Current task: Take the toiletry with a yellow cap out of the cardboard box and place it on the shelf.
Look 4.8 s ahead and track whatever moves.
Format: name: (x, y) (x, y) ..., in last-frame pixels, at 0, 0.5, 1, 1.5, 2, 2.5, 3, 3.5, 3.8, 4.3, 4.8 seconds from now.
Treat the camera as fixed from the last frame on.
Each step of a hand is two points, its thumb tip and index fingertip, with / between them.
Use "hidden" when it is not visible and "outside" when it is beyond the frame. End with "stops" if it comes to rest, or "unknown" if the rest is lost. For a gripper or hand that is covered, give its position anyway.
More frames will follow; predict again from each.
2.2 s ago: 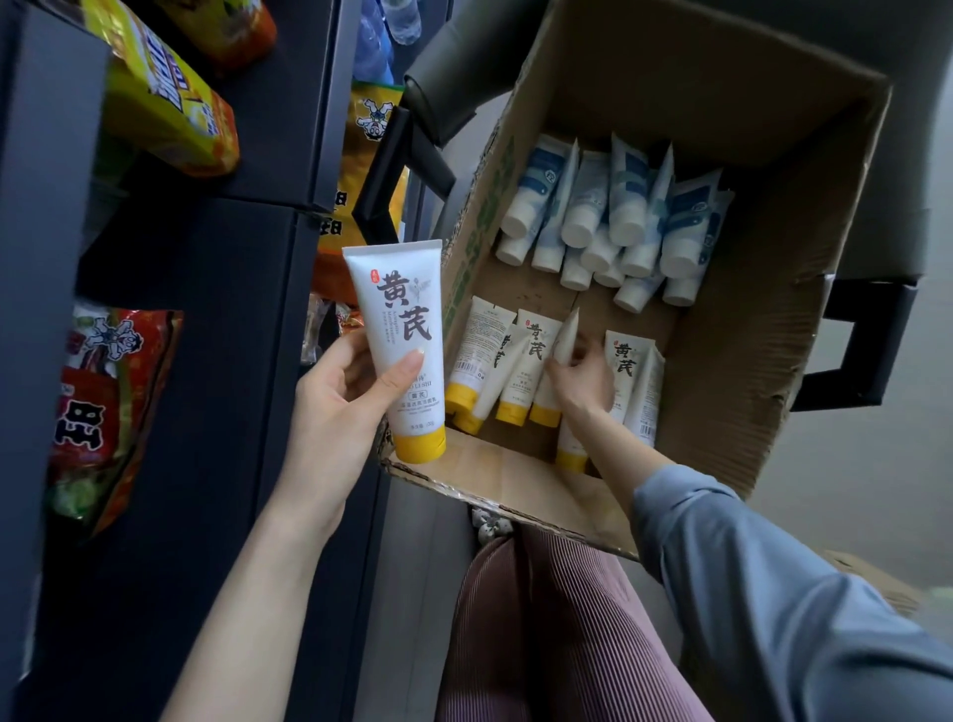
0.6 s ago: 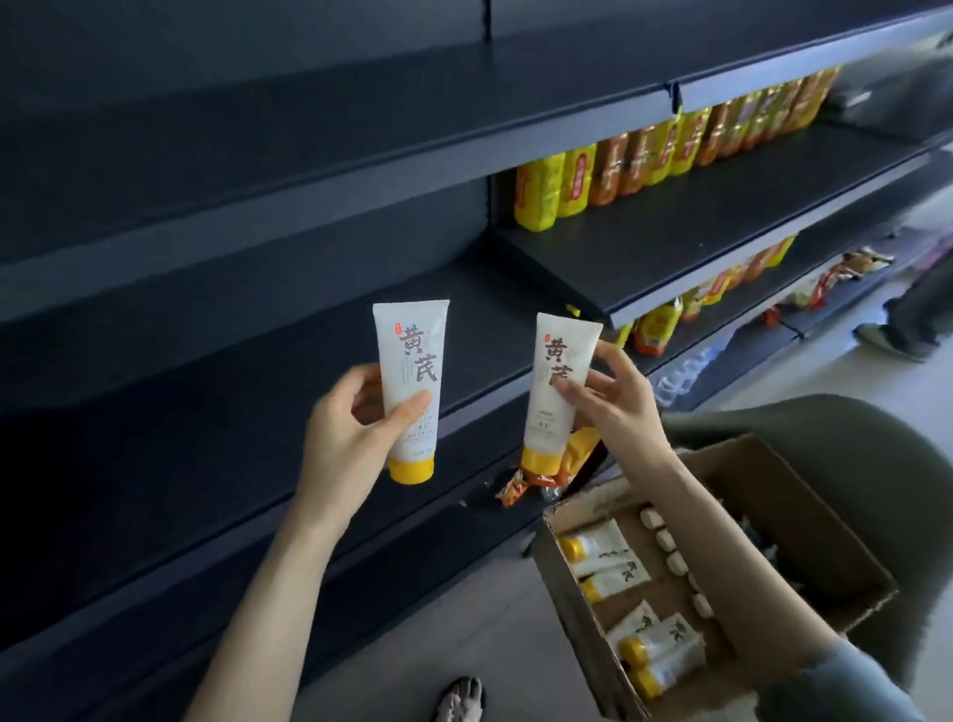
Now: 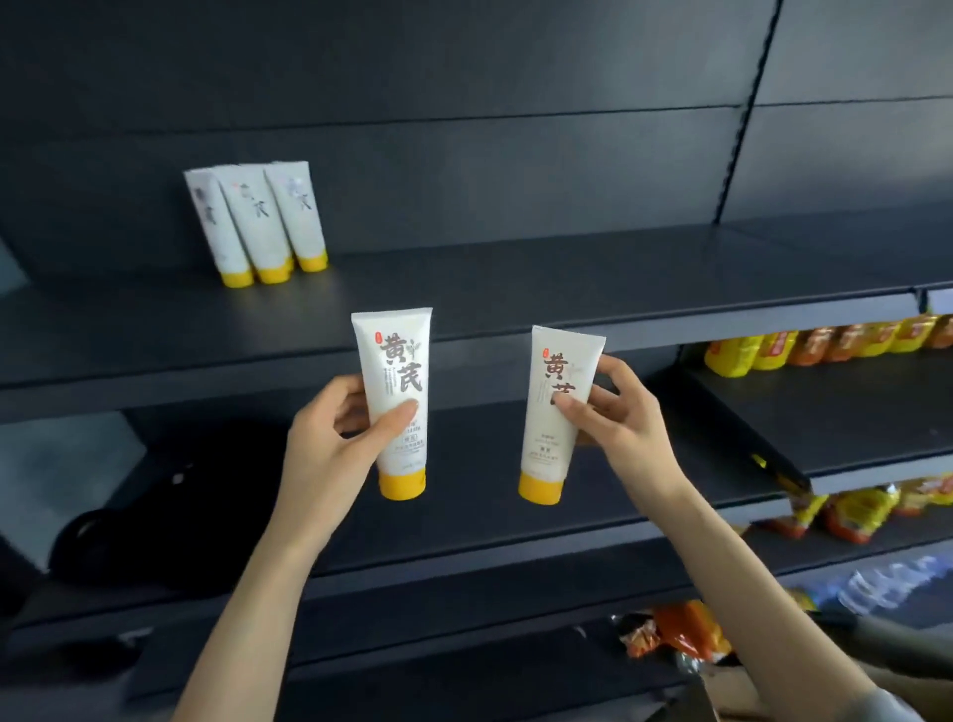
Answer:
white tube with yellow cap: (396, 402) (170, 345) (106, 272) (133, 251) (137, 248) (99, 220) (125, 206) (170, 236) (204, 243) (225, 243) (224, 251)
white tube with yellow cap: (555, 414) (344, 323) (296, 206) (292, 217) stops
left hand: (413, 408)/(397, 381) (161, 348)/(161, 320) (104, 271)/(89, 244) (137, 246)/(123, 225) (140, 241)/(128, 220) (99, 215)/(85, 198) (126, 216)/(108, 204) (101, 272)/(109, 245) (84, 318)/(71, 275) (63, 314)/(57, 270) (97, 301)/(93, 258)
right hand: (559, 398)/(565, 368) (347, 305)/(359, 273) (298, 193)/(306, 167) (289, 205)/(294, 180) (290, 214)/(301, 193) (271, 165)/(300, 143) (119, 255)/(119, 170) (140, 257)/(168, 207) (179, 261)/(208, 222) (198, 265)/(226, 230) (237, 245)/(285, 223)

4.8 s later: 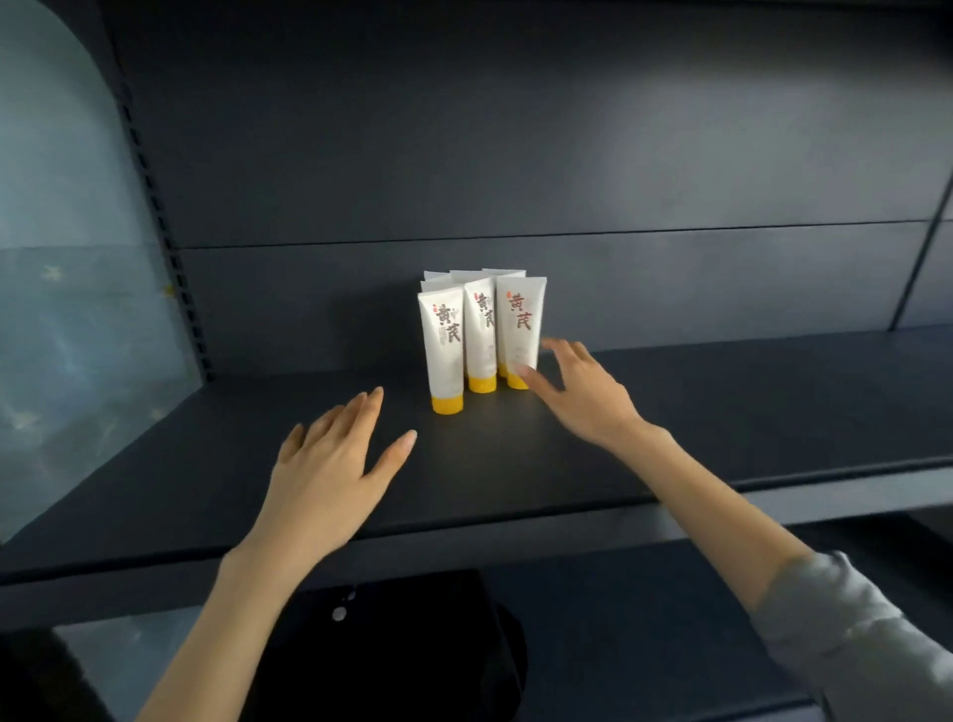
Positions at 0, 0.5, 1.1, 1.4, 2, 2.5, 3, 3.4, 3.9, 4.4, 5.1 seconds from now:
left hand: (408, 434)/(376, 378) (507, 453)/(480, 397) (926, 642)/(815, 540) outside outside outside outside outside outside outside outside
right hand: (517, 364)/(541, 336) (732, 479)/(763, 410) outside outside outside outside outside outside outside outside outside

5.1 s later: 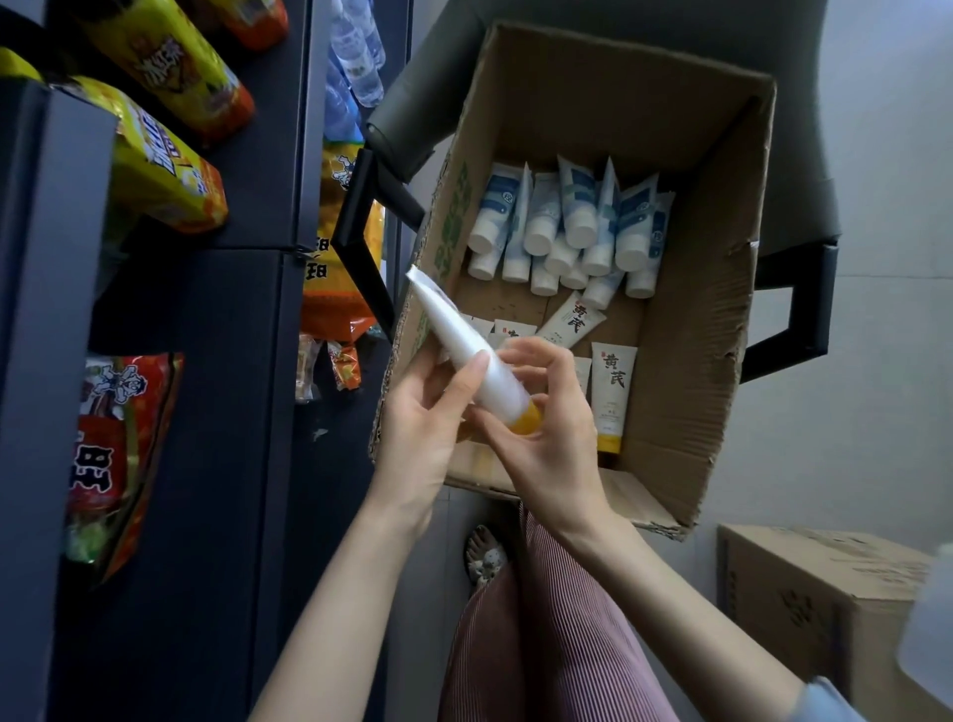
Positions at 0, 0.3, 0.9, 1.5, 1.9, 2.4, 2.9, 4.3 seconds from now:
white tube with yellow cap: (475, 354) (440, 354) (436, 329) (400, 326) (297, 404) hidden hidden hidden
white tube with yellow cap: (567, 325) (567, 325) (560, 335) (552, 355) (515, 366) (67, 681) hidden hidden
left hand: (486, 361)/(483, 332) (450, 352)/(443, 321) (451, 329)/(431, 289) (419, 327)/(404, 294) (313, 415)/(309, 362) unknown
right hand: (465, 402)/(505, 348) (524, 369)/(530, 346) (537, 332)/(574, 326) (520, 360)/(560, 340) (478, 404)/(525, 334) outside/(31, 581) unknown

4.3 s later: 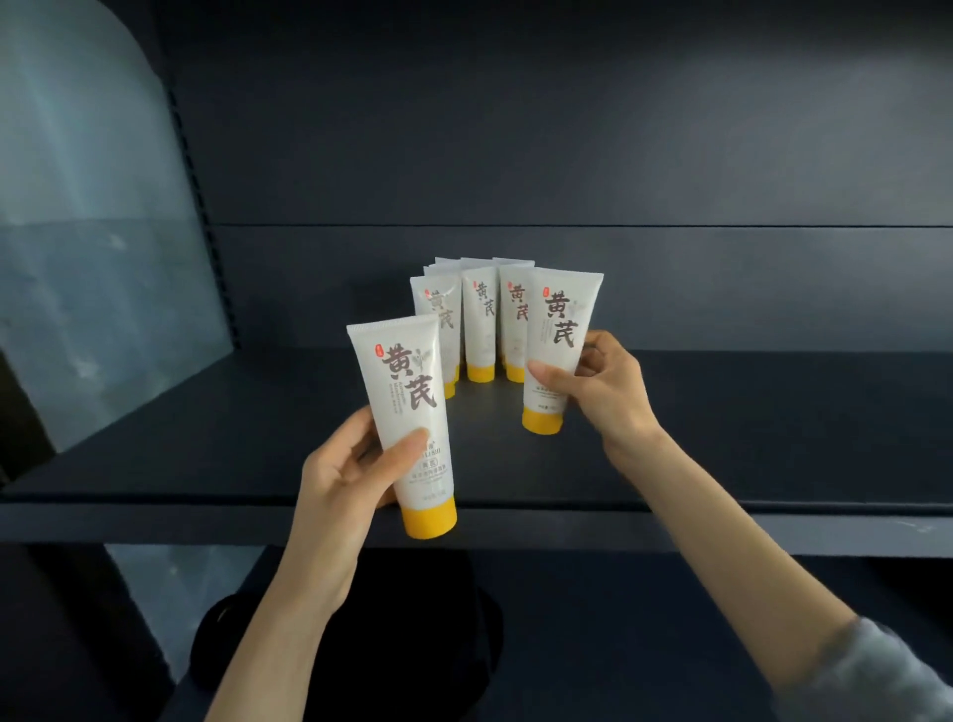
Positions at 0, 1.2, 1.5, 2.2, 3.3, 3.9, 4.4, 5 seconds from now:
white tube with yellow cap: (410, 426) (405, 366) (464, 355) (536, 338) (530, 335) (531, 336) (531, 336) hidden
white tube with yellow cap: (555, 351) (486, 332) (486, 332) (486, 332) (486, 332) (486, 332) (486, 332) hidden
left hand: (420, 442)/(423, 397) (416, 383)/(411, 348) (479, 374)/(473, 340) (496, 382)/(485, 335) (410, 456)/(387, 392) (437, 488)/(417, 405) (599, 628)/(550, 518) outside/(866, 698)
right hand: (529, 368)/(555, 343) (511, 334)/(523, 314) (517, 373)/(513, 336) (519, 387)/(533, 350) (517, 362)/(539, 336) (635, 427)/(668, 375) (920, 675)/outside outside

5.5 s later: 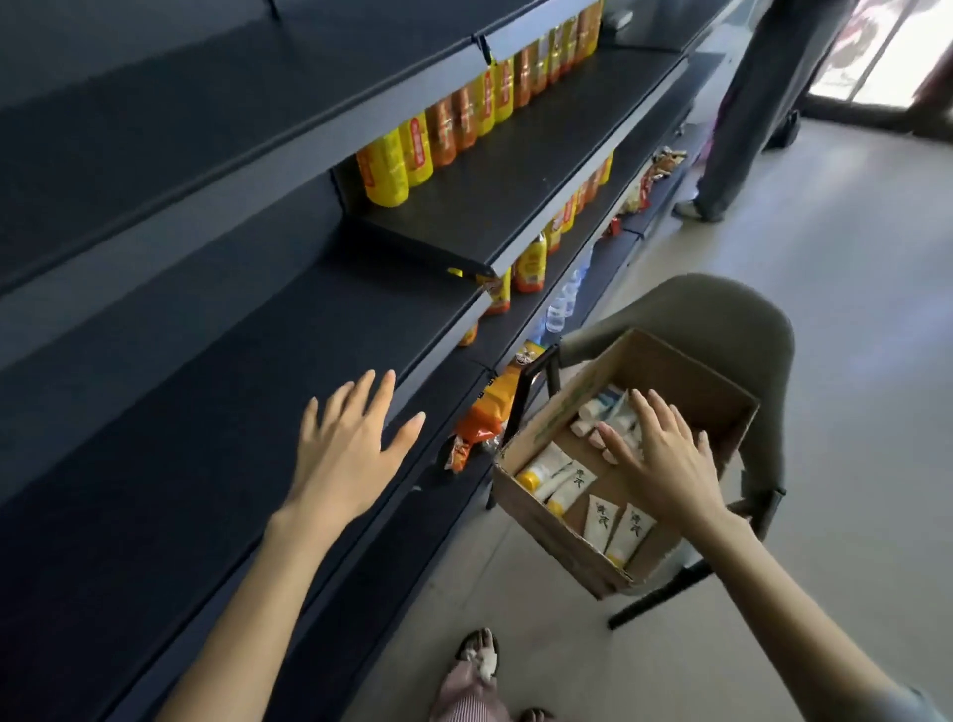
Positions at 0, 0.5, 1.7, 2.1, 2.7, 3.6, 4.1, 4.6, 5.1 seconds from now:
white tube with yellow cap: (599, 525) (599, 525) (591, 517) (588, 516) (586, 438) (563, 419) (565, 415) (549, 403) (496, 386)
white tube with yellow cap: (628, 536) (628, 536) (628, 536) (628, 536) (628, 536) (628, 529) (615, 538) (602, 488) (563, 424)
left hand: (418, 417)/(386, 365) (501, 389)/(494, 355) (575, 416)/(568, 392) (577, 430)/(575, 406) (584, 436)/(584, 435) (563, 417)/(567, 420) (561, 415)/(568, 417) (546, 403)/(552, 403) (502, 395)/(506, 384)
right hand: (605, 428)/(636, 385) (622, 436)/(661, 432) (580, 530)/(608, 518) (572, 527)/(600, 527) (575, 448)/(586, 449) (608, 499)/(637, 514) (595, 536)/(626, 536) (579, 488)/(606, 487) (551, 428)/(563, 420)

